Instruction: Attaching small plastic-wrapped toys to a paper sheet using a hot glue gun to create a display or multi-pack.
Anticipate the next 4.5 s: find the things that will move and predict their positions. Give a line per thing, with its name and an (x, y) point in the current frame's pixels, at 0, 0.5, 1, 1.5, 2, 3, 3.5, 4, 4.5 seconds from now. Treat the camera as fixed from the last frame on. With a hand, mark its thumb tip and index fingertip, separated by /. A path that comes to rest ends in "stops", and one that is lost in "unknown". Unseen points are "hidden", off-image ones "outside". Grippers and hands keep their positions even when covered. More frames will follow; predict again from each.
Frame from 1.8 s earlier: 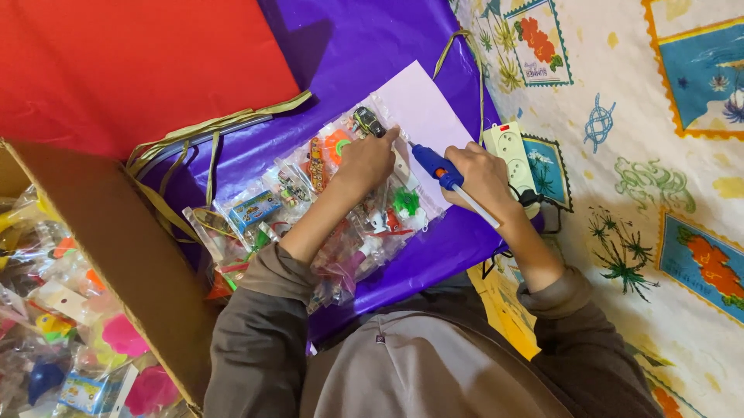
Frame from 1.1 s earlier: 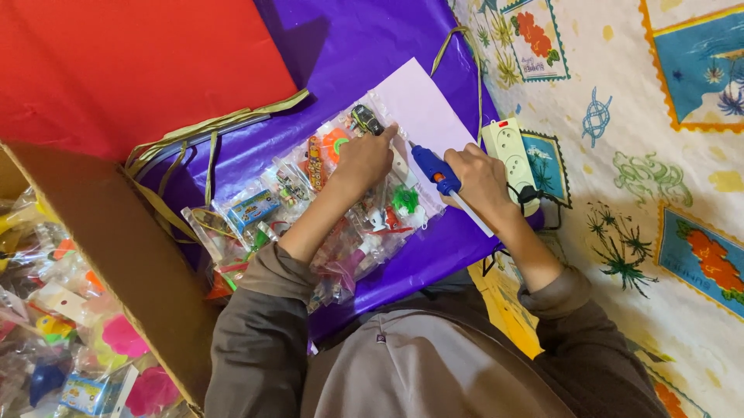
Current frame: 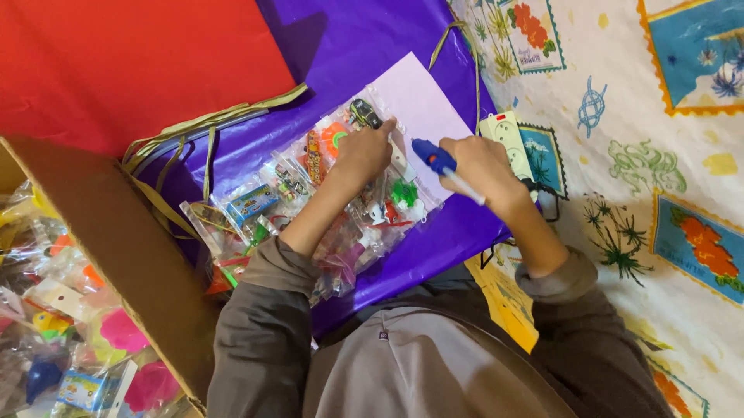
blue hot glue gun: (435, 158) (463, 142) (456, 143) (438, 134) (430, 138) (446, 136) (439, 140) (435, 145) (433, 147)
clear packet with red striped toy: hidden (388, 138) (411, 166) (413, 160) (416, 156) (419, 163) stops
left hand: (389, 147)/(394, 127) (387, 141)/(396, 123) (410, 141)/(408, 123) (401, 139)/(401, 133) (410, 150)/(405, 131) (414, 161)/(405, 135) (413, 160)/(403, 134) (411, 160)/(399, 136) (425, 173)/(412, 144)
right hand: (446, 178)/(448, 162) (466, 168)/(471, 175) (427, 163)/(438, 155) (426, 148)/(433, 139) (431, 155)/(436, 144) (434, 154)/(439, 144) (433, 158)/(440, 147) (431, 161)/(439, 150) (436, 166)/(438, 151)

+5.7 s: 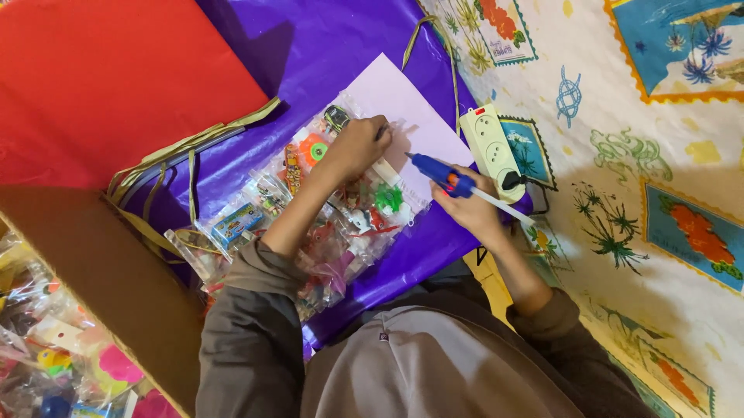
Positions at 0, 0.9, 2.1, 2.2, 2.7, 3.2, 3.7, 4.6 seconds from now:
blue hot glue gun: (443, 175) (423, 162) (424, 166) (423, 168) (466, 172) (462, 164) (402, 185) (189, 312)
clear packet with red striped toy: (392, 135) (395, 133) (396, 135) (396, 137) (401, 161) (401, 168) (375, 169) (375, 169)
left hand: (389, 136)/(386, 137) (388, 136)/(385, 139) (388, 138)/(386, 140) (390, 140)/(387, 141) (395, 166)/(392, 154) (397, 180)/(395, 150) (343, 191)/(326, 156) (195, 366)/(161, 365)
right hand: (432, 185)/(441, 180) (417, 173)/(431, 172) (421, 177)/(435, 180) (419, 180)/(433, 181) (453, 185)/(464, 190) (449, 172)/(459, 178) (398, 206)/(396, 196) (200, 338)/(187, 325)

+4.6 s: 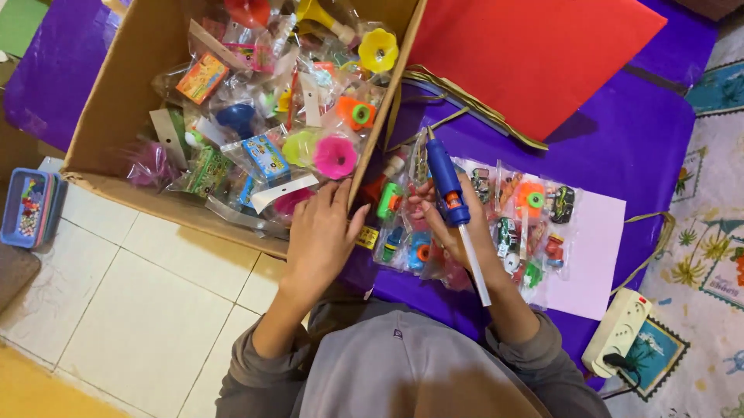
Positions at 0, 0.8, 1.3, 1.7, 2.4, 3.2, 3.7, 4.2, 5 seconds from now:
blue hot glue gun: (448, 183) (540, 221) (625, 314) (611, 322) (599, 313) (589, 307) (584, 288) (582, 289) (581, 294)
left hand: (367, 207)/(349, 180) (469, 222)/(459, 207) (557, 267)/(561, 254) (553, 260)/(560, 251) (534, 262)/(555, 238) (550, 248)/(547, 243) (557, 247)/(551, 243) stops
right hand: (426, 202)/(430, 187) (509, 230)/(503, 230) (605, 310)/(588, 315) (595, 317)/(588, 329) (583, 310)/(579, 320) (575, 301)/(578, 303) (570, 288)/(575, 294) (569, 288)/(574, 298) (570, 291)/(573, 302)

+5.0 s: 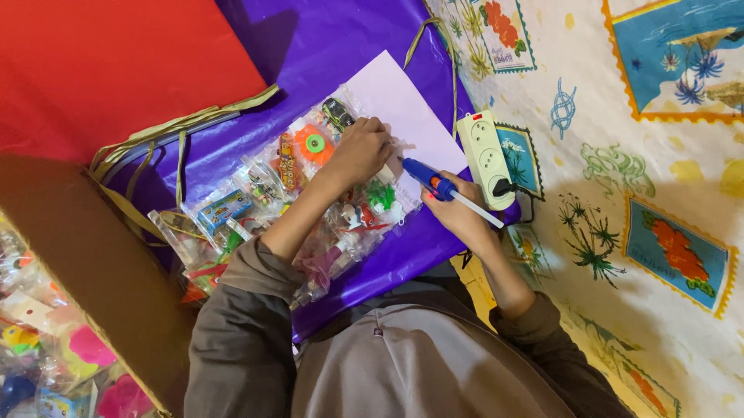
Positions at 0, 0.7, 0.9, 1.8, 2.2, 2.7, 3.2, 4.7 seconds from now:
blue hot glue gun: (430, 179) (443, 176) (460, 187) (462, 182) (462, 183) (444, 186) (439, 180) (441, 179)
clear packet with red striped toy: (396, 145) (395, 159) (402, 171) (403, 168) (404, 167) (399, 162) (400, 162) (404, 171)
left hand: (391, 149)/(388, 147) (390, 161)/(390, 153) (392, 161)/(393, 150) (403, 165)/(399, 161) (398, 157)/(397, 154) (398, 155)/(392, 156) (398, 155)/(392, 155) (400, 159)/(401, 155)
right hand: (419, 188)/(432, 190) (433, 190)/(442, 196) (449, 194)/(455, 205) (445, 187)/(449, 214) (443, 187)/(449, 203) (432, 195)/(438, 198) (430, 188)/(438, 188) (433, 195)/(442, 195)

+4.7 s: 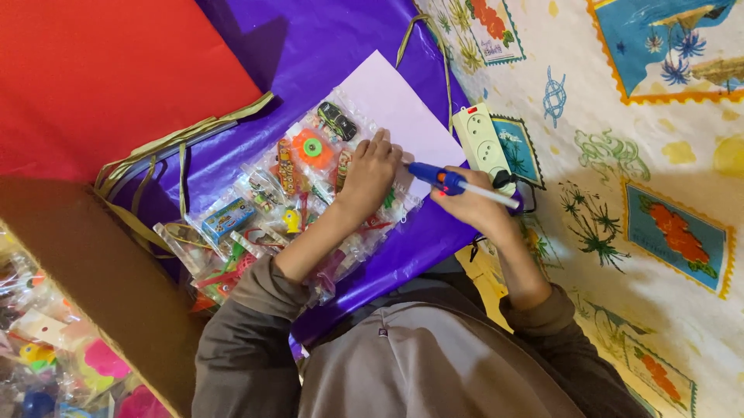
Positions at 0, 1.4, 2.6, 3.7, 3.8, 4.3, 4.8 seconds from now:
left hand: (396, 160)/(396, 156) (396, 172)/(399, 159) (395, 176)/(403, 162) (393, 180)/(396, 156) (394, 179)/(394, 154) (400, 168)/(393, 145) (406, 162)/(395, 142)
right hand: (430, 194)/(440, 193) (430, 201)/(438, 203) (438, 209)/(442, 191) (448, 212)/(450, 180) (447, 207)/(449, 173) (417, 191)/(405, 159) (413, 190)/(413, 168)

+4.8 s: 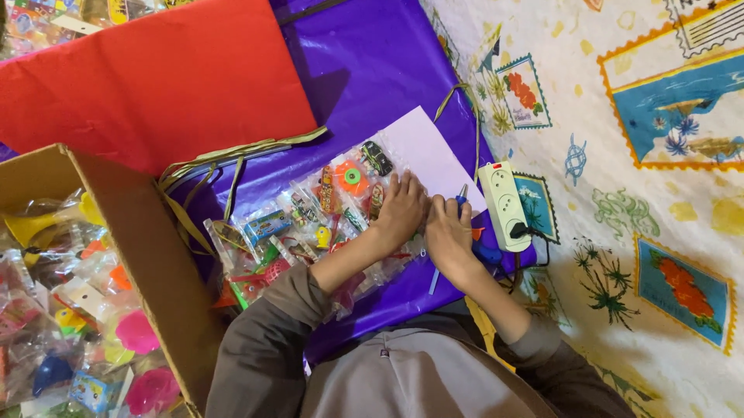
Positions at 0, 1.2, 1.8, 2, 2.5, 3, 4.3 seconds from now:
left hand: (430, 203)/(422, 185) (407, 192)/(410, 179) (394, 180)/(395, 157) (354, 215)/(350, 184) (203, 360)/(190, 325) (174, 346)/(147, 328) (200, 333)/(131, 313)
right hand: (433, 230)/(435, 210) (434, 222)/(427, 206) (432, 226)/(428, 221) (423, 225)/(418, 219) (388, 228)/(380, 220) (378, 224)/(369, 215) (435, 215)/(416, 194)

